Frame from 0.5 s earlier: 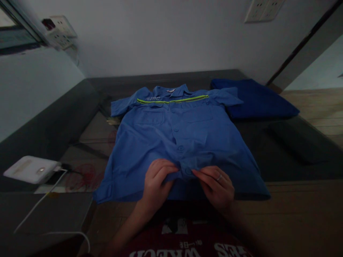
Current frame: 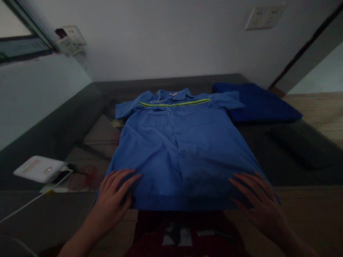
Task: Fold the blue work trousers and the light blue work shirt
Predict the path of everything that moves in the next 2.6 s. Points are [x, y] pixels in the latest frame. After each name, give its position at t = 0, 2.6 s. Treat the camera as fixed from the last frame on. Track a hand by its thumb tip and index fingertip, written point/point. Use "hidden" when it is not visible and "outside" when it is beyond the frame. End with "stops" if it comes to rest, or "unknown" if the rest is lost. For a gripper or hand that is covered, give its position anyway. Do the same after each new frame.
light blue work shirt: [180, 139] outside
left hand: [128, 192]/[142, 177] outside
right hand: [234, 195]/[228, 182] outside

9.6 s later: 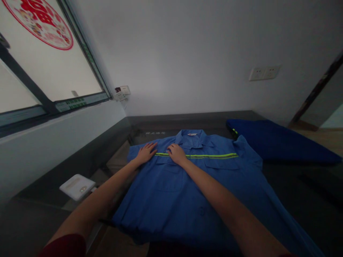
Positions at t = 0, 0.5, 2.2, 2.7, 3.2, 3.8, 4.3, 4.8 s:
right hand: [168, 151]/[167, 150] [167, 152]/[165, 150] [286, 143]/[289, 140] [267, 152]/[272, 155] [280, 146]/[282, 145] [273, 160]/[268, 152] [285, 157]/[286, 158] [272, 146]/[269, 140]

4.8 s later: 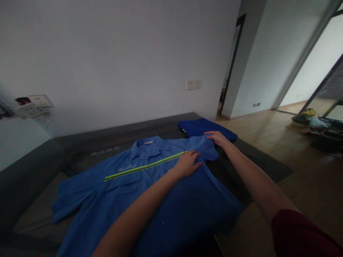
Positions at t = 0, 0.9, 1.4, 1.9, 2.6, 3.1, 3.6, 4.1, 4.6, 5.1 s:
left hand: [200, 164]/[201, 156] [204, 164]/[202, 157] [205, 160]/[203, 154] [206, 161]/[203, 155] [205, 162]/[203, 154] [205, 161]/[202, 153] [203, 159]/[202, 152] [135, 149]/[136, 143] [138, 148]/[134, 148] [134, 144]/[133, 149]
right hand: [206, 138]/[204, 134] [206, 168]/[212, 170] [217, 176]/[214, 166] [218, 182]/[225, 183] [238, 196]/[241, 195] unknown

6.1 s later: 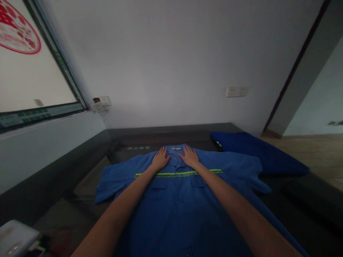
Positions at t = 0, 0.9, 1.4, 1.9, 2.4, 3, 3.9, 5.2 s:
left hand: [170, 156]/[167, 149] [170, 155]/[166, 148] [169, 154]/[165, 148] [137, 150]/[139, 145] [112, 171]/[106, 171] [108, 159]/[106, 161] [151, 161]/[151, 158] [115, 198]/[123, 189]
right hand: [179, 153]/[184, 147] [180, 150]/[183, 145] [178, 157]/[184, 150] [178, 155]/[181, 149] [122, 187]/[137, 163] [121, 184]/[135, 162] [153, 159]/[150, 157] [146, 170]/[144, 168]

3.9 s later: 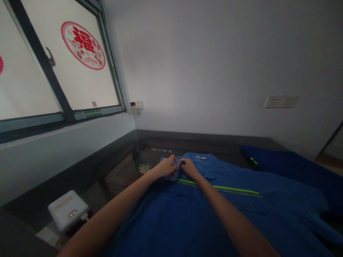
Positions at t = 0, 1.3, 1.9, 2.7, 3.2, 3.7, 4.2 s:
light blue work shirt: [199, 213] [202, 219] [202, 220] [205, 224] stops
left hand: [178, 166]/[178, 163] [143, 194]/[150, 188] [145, 193]/[156, 185] [169, 170]/[168, 162] [172, 170]/[170, 162] [179, 173]/[181, 167] [182, 177]/[184, 169]
right hand: [179, 164]/[175, 161] [172, 173]/[169, 171] [162, 198]/[162, 199] [158, 206]/[156, 200] [154, 223]/[152, 200] [163, 215]/[163, 204] [226, 212]/[221, 212]

